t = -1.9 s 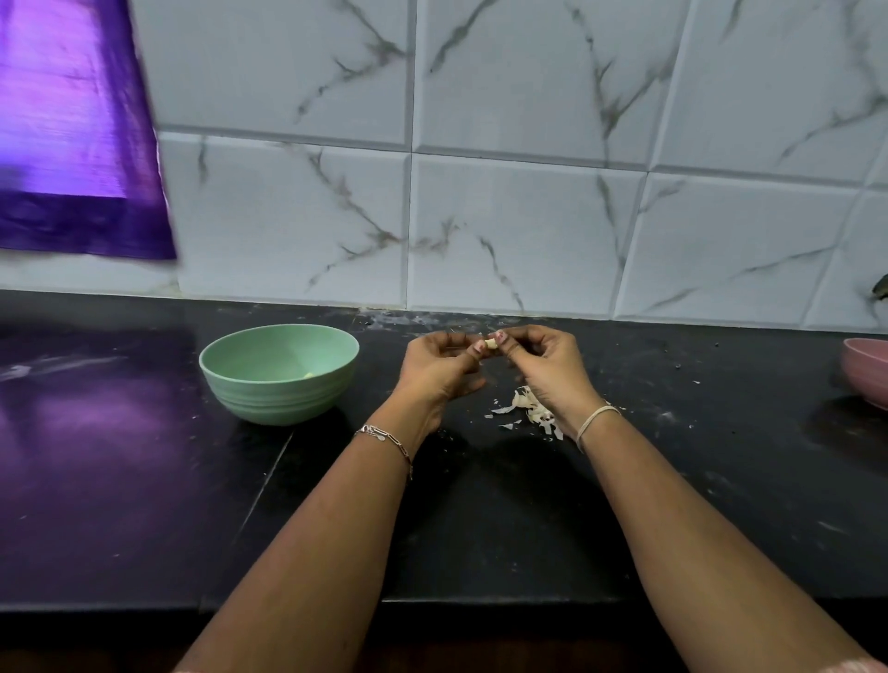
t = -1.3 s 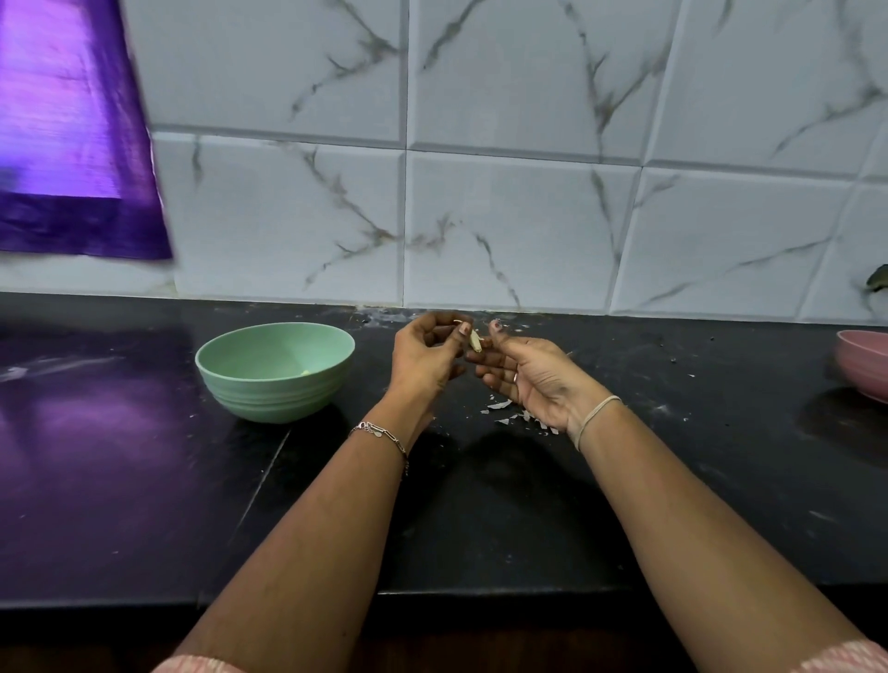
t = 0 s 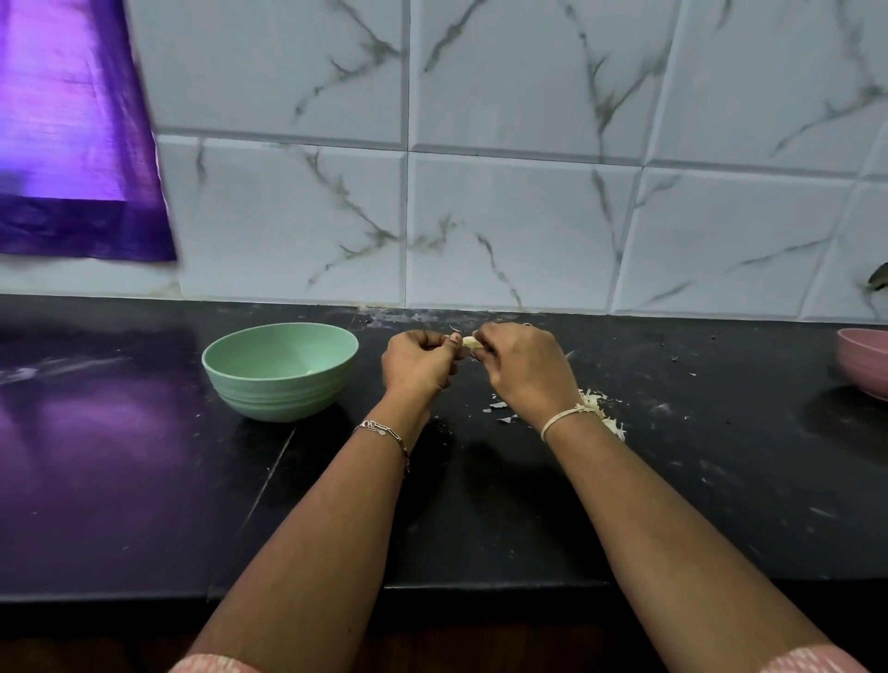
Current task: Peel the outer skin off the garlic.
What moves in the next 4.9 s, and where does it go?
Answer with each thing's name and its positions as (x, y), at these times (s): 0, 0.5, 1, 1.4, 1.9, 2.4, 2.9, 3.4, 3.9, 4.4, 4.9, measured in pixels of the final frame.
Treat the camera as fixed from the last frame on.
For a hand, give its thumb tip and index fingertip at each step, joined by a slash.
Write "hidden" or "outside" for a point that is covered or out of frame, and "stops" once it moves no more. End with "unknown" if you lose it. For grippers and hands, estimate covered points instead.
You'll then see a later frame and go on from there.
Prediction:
plump pale garlic clove: (470, 343) (470, 354) (475, 347) (485, 336) (480, 335) (488, 339) (504, 333) (544, 327) (526, 334) (497, 342) (479, 345)
left hand: (456, 333)/(458, 347) (456, 344)/(454, 359) (460, 352)/(461, 355) (479, 340)/(479, 345) (483, 327)/(480, 342) (482, 334)/(481, 343) (467, 334)/(471, 345) (503, 393)/(498, 379) (493, 375)/(500, 364) (486, 342)/(490, 329) (467, 333)/(467, 338)
right hand: (476, 350)/(481, 345) (478, 358)/(470, 347) (478, 352)/(467, 343) (489, 331)/(483, 322) (479, 332)/(485, 330) (492, 328)/(485, 345) (516, 322)/(508, 336) (557, 316)/(545, 319) (531, 318)/(530, 325) (501, 352)/(499, 336) (483, 358)/(488, 349)

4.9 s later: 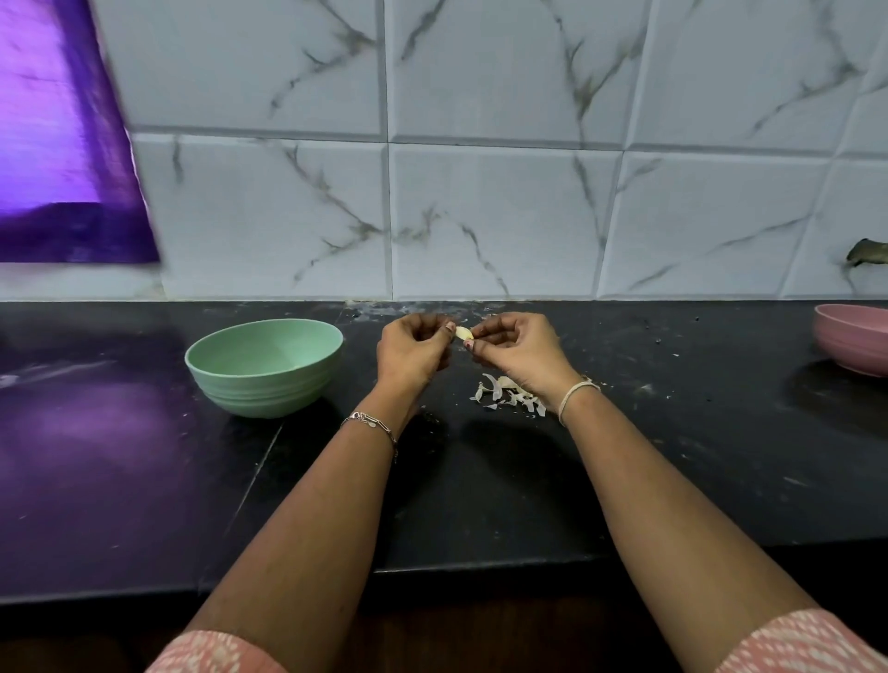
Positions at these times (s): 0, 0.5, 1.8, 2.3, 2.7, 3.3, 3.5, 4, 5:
plump pale garlic clove: (463, 334) (470, 333) (464, 338) (464, 339) (457, 347) (356, 291) hidden hidden hidden
left hand: (451, 323)/(451, 328) (461, 327)/(461, 332) (464, 341)/(455, 328) (475, 350)/(465, 332) (455, 353)/(456, 336) (345, 295)/(346, 276) (294, 319)/(300, 311) (276, 343)/(280, 346) (419, 373)/(422, 362)
right hand: (467, 347)/(472, 338) (481, 323)/(479, 327) (476, 341)/(475, 329) (474, 341)/(477, 336) (507, 340)/(501, 334) (481, 330)/(502, 352) (476, 338)/(477, 348) (423, 375)/(401, 351) (434, 360)/(437, 358)

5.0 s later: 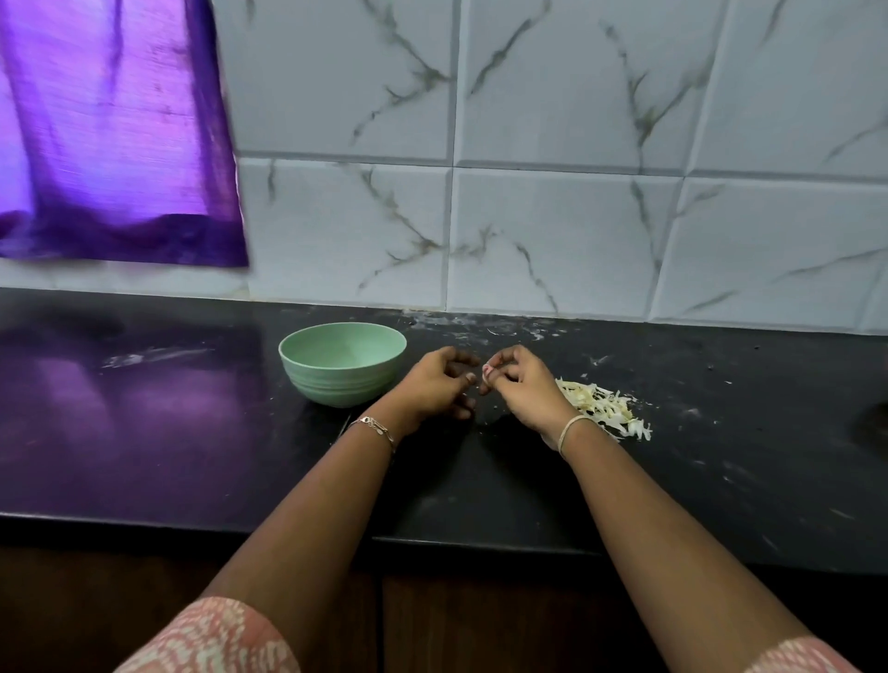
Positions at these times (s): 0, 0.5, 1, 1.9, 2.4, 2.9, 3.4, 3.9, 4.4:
yellowish garlic clove with pointed tip: (481, 377) (482, 373) (507, 344) (503, 373) (487, 412) (491, 397) (483, 377) stops
left hand: (472, 378)/(475, 369) (463, 364)/(460, 377) (478, 403)/(477, 400) (438, 387)/(460, 363) (429, 399)/(438, 374) (460, 399)/(464, 369) (480, 375)/(478, 365) (490, 381)/(486, 372) (484, 370)/(477, 370)
right hand: (486, 368)/(489, 366) (480, 370)/(482, 367) (510, 338)/(511, 342) (507, 366)/(504, 375) (495, 401)/(499, 407) (490, 391)/(496, 402) (485, 383)/(484, 381) (491, 360)/(489, 380) (494, 354)/(500, 364)

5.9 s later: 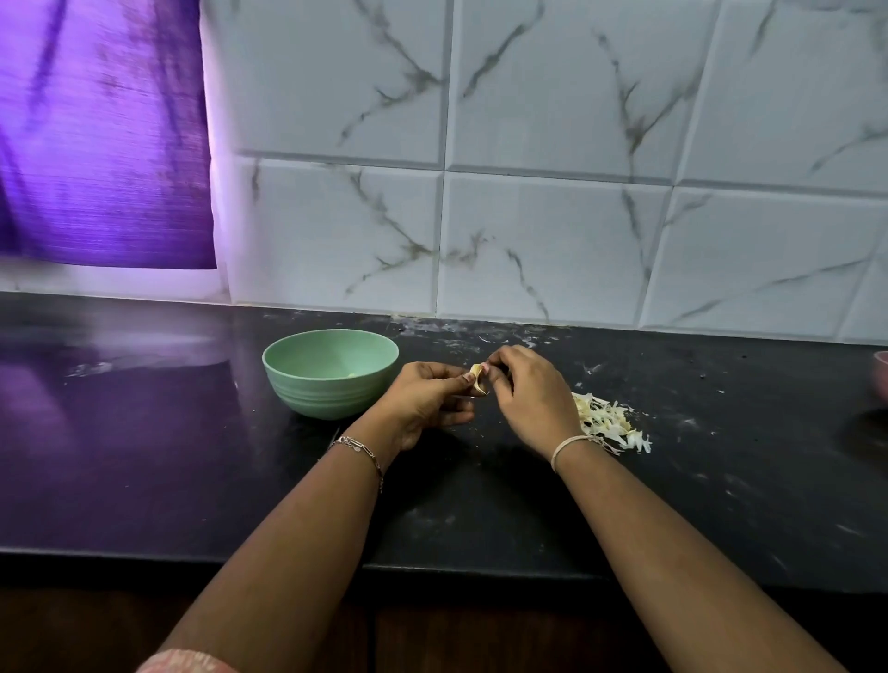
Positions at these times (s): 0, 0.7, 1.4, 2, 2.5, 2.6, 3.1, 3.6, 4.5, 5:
yellowish garlic clove with pointed tip: (477, 373) (478, 374) (474, 363) (480, 364) (526, 354) (533, 356) (532, 355) (537, 364) stops
left hand: (476, 377)/(478, 381) (473, 381)/(474, 381) (471, 364)/(474, 357) (479, 366)/(485, 355) (524, 357)/(520, 348) (537, 362)/(530, 350) (536, 361)/(525, 356) (528, 366)/(536, 366) (532, 358)/(537, 357) (533, 369)/(534, 365)
right hand: (488, 363)/(490, 369) (473, 377)/(481, 376) (489, 372)/(491, 373) (543, 384)/(554, 386) (540, 344)/(536, 367) (542, 346)/(539, 368) (541, 343)/(539, 351) (542, 350)/(545, 360) (544, 347)/(545, 358) (542, 350)/(538, 363)

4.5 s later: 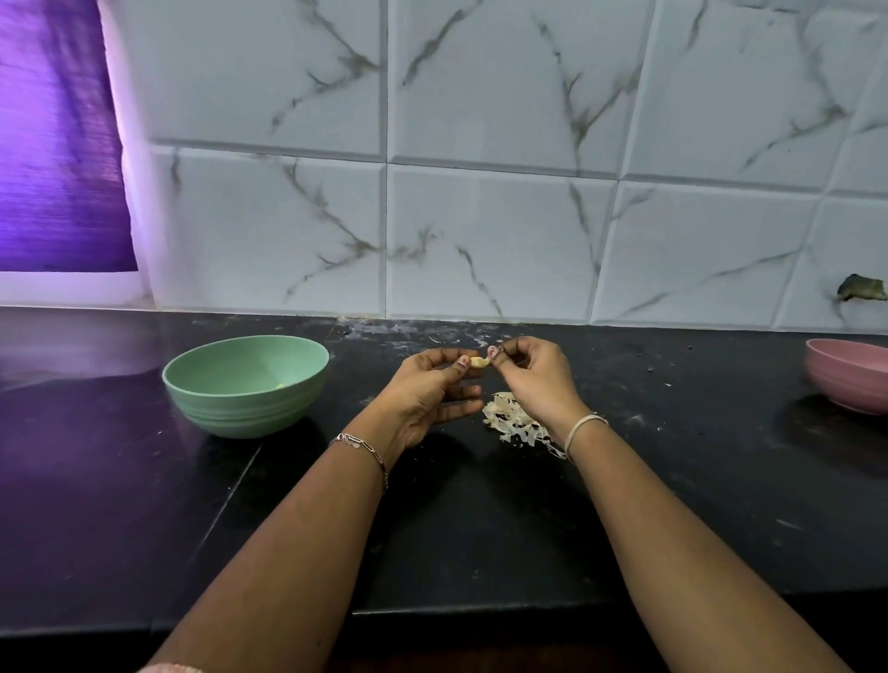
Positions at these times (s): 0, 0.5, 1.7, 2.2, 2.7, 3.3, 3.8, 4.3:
yellowish garlic clove with pointed tip: (479, 362) (479, 366) hidden (436, 361) hidden hidden hidden hidden
left hand: (475, 360)/(480, 358) (476, 372)/(477, 367) (448, 412)/(433, 412) (445, 353)/(432, 350) (279, 364)/(266, 349) (331, 330)/(332, 328) (386, 400)/(403, 400) (400, 389)/(405, 400)
right hand: (488, 347)/(490, 359) (485, 351)/(481, 364) (538, 364)/(522, 361) (504, 350)/(509, 364) (375, 404)/(378, 388) (389, 399)/(385, 396) (426, 412)/(427, 416) (424, 416)/(436, 421)

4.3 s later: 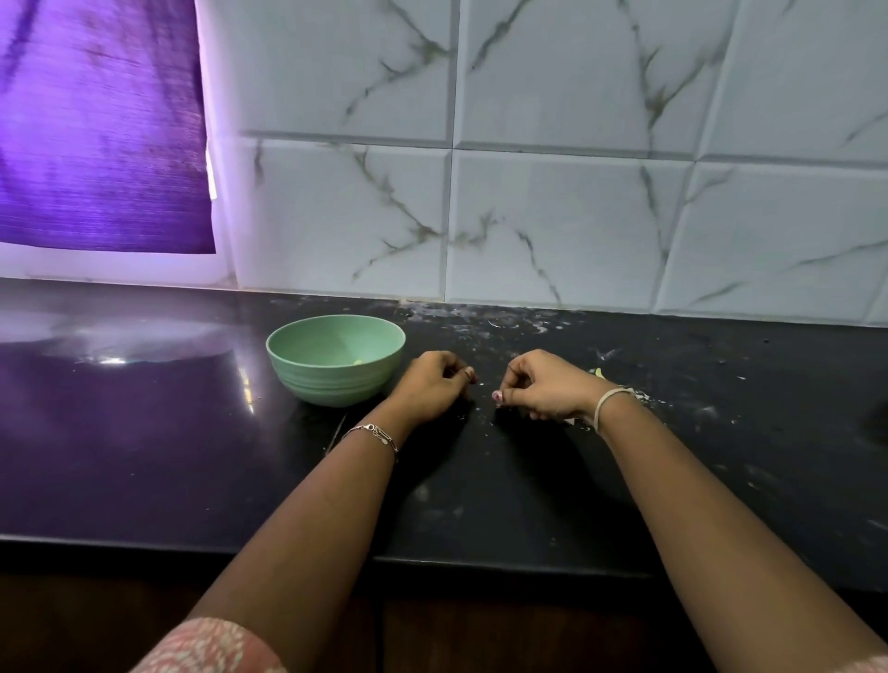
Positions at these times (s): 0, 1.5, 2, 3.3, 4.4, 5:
small thin white garlic clove: hidden (477, 358) (496, 369) (490, 363) stops
left hand: (468, 370)/(472, 380) (453, 376)/(457, 363) (498, 377)/(486, 359) (490, 360)/(486, 353) (489, 355)/(491, 350) (487, 353)/(495, 350)
right hand: (492, 396)/(503, 401) (471, 364)/(484, 371) (493, 352)/(494, 381) (491, 350)/(491, 356) stops

